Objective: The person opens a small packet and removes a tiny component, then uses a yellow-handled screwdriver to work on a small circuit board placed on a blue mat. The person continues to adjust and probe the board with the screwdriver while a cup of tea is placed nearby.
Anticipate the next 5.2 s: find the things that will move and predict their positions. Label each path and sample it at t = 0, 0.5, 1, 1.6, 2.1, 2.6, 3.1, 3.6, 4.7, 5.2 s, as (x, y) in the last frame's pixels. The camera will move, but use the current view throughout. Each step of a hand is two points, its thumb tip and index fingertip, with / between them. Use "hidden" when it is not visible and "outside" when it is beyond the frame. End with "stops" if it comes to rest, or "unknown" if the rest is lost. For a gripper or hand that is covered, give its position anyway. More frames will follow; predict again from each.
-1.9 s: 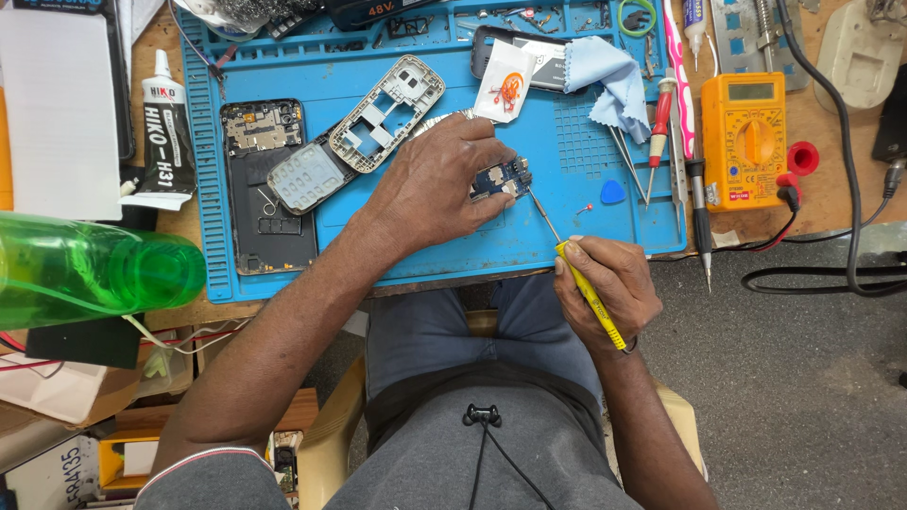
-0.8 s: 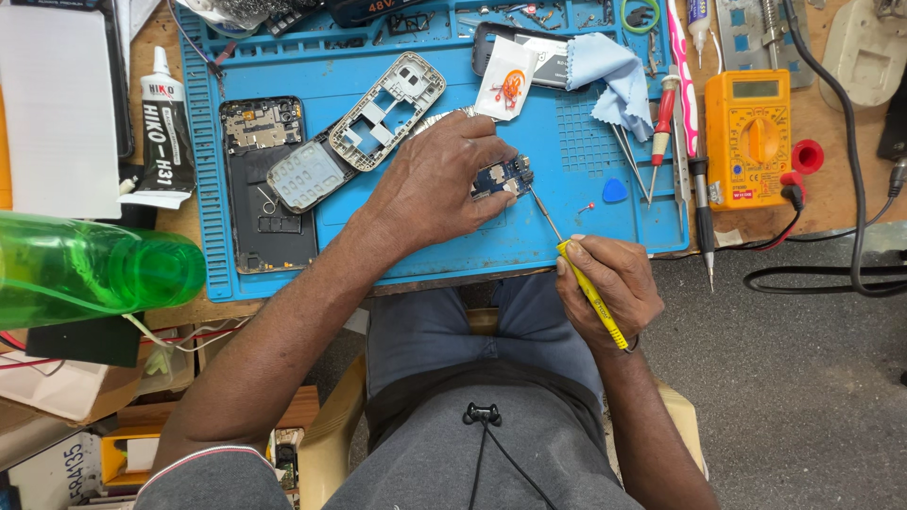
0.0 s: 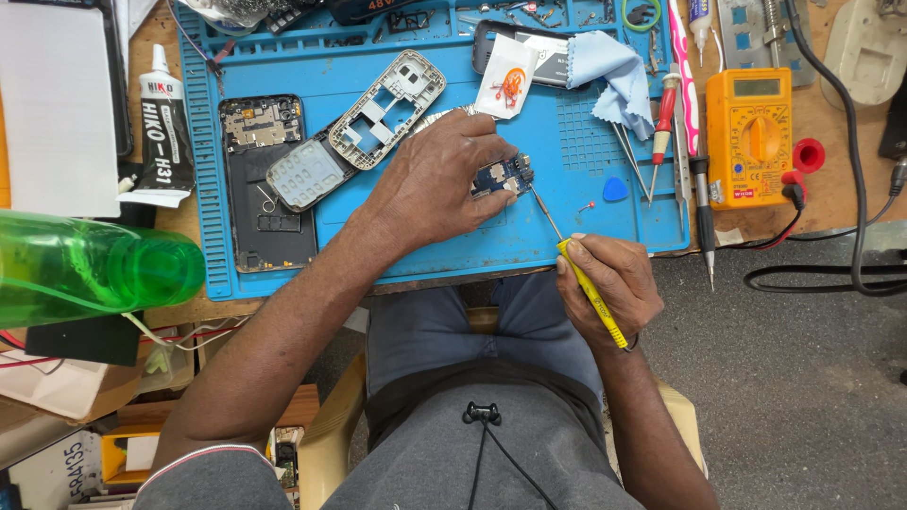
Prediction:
yellow-handled soldering iron tool: (587, 285) (585, 286) (585, 286) (587, 287) (590, 285) (586, 285) (600, 281) (788, 412) (836, 385) (812, 421)
blue phone circuit board: (496, 177) (496, 176) (495, 177) (497, 177) (494, 176) (496, 174) (498, 173) (507, 158) (474, 172) (474, 172)
left hand: (509, 199)/(504, 157) (509, 200)/(504, 158) (508, 199)/(504, 157) (511, 199)/(507, 158) (507, 199)/(507, 155) (507, 197)/(506, 154) (507, 197)/(509, 152) (518, 183)/(523, 130) outside unknown
right hand: (560, 254)/(570, 246) (559, 255)/(569, 249) (558, 255)/(569, 247) (561, 253)/(572, 245) (562, 253)/(575, 243) (561, 252)/(571, 242) (576, 253)/(588, 242) (765, 392)/(797, 385) (840, 376)/(857, 353) (835, 400)/(836, 371)

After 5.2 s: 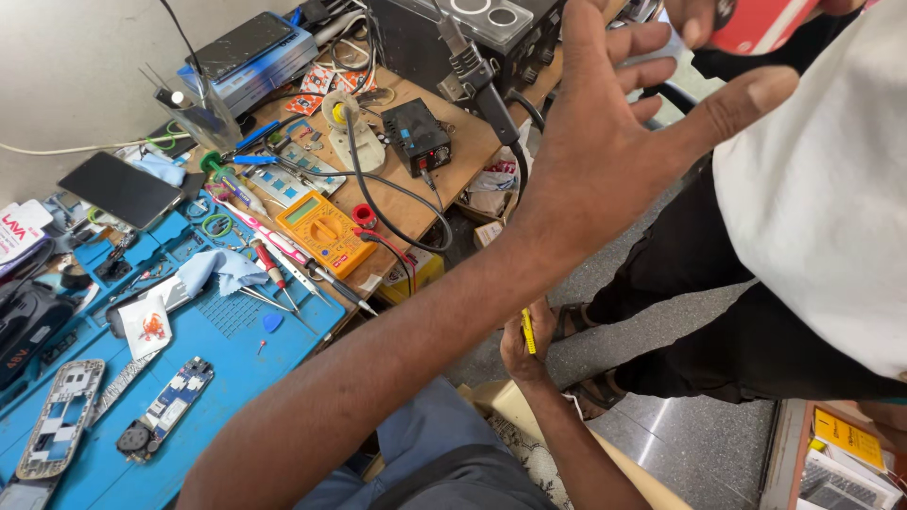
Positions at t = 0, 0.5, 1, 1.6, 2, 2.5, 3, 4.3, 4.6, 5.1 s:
yellow-handled soldering iron tool: (527, 327) (530, 331) (531, 331) (573, 331) (508, 362) (307, 375) (272, 387) stops
red paper cup of tea: (758, 21) (701, 35) (638, 45) (498, 121) (269, 334) outside hidden hidden outside outside
left hand: (762, 117)/(620, 8) (708, 99)/(598, 2) (625, 69)/(564, 10) (481, 192)/(449, 128) (272, 398)/(253, 320) outside (251, 490)/(282, 458) (121, 485)/(78, 453) outside outside
right hand: (510, 308)/(510, 289) (515, 315)/(516, 292) (518, 326)/(520, 297) (569, 343)/(575, 299) (526, 406)/(506, 338) (284, 375)/(278, 359) (251, 385)/(236, 375) stops

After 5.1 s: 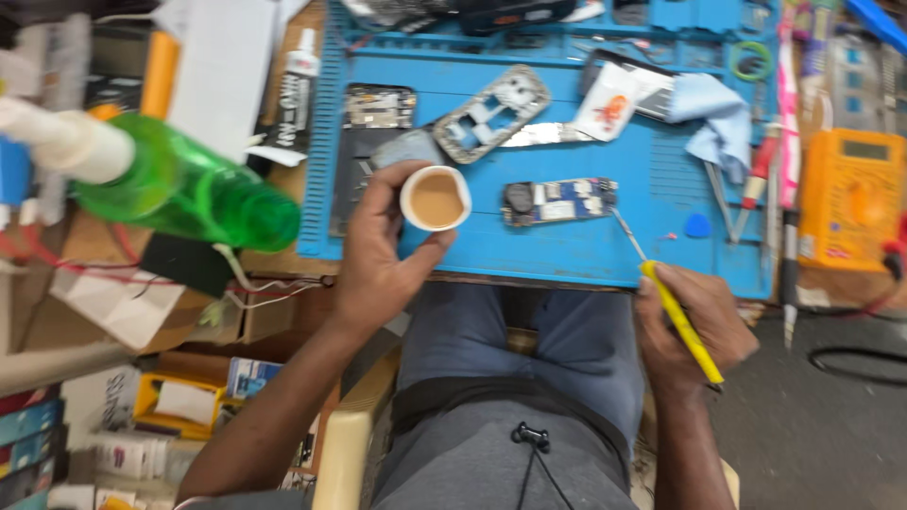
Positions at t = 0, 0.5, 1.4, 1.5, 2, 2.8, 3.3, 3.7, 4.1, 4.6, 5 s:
yellow-handled soldering iron tool: (673, 312) (662, 314) (669, 318) (670, 319) (696, 316) (706, 301) (701, 299) (684, 316) (667, 323) stops
red paper cup of tea: (435, 198) (446, 201) (461, 194) stops
blue phone circuit board: (560, 201) (560, 201) (593, 203) (594, 204) stops
left hand: (456, 240)/(432, 173) (454, 233)/(442, 168) (589, 226)/(613, 160) (588, 226)/(612, 163) (587, 225)/(618, 166) (587, 223)/(612, 175) stops
right hand: (648, 276)/(662, 270) (641, 281)/(655, 276) (642, 281)/(657, 272) (644, 282)/(658, 274) (664, 282)/(677, 270) (669, 275)/(680, 261) (665, 275)/(677, 261) (651, 285)/(666, 272) (640, 290)/(657, 279) stops

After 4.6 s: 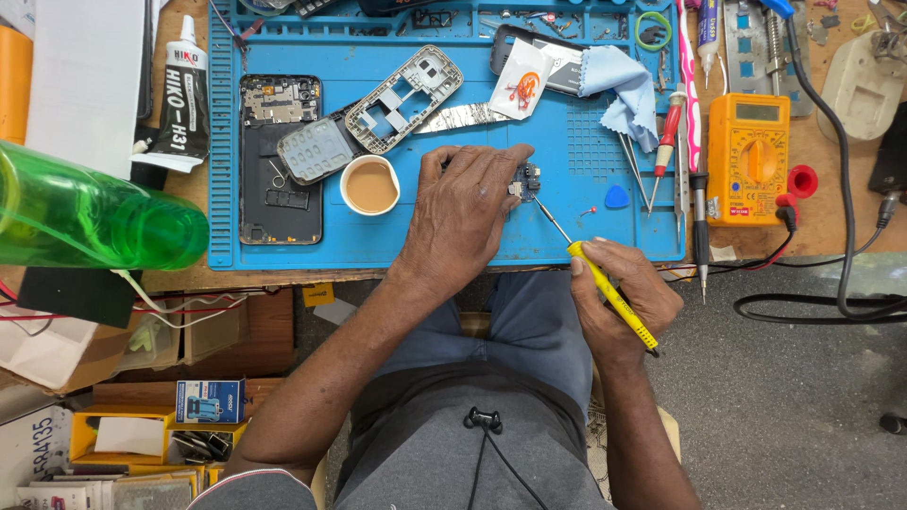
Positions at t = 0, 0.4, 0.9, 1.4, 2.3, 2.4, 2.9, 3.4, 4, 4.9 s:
yellow-handled soldering iron tool: (605, 286) (603, 286) (599, 287) (592, 289) stops

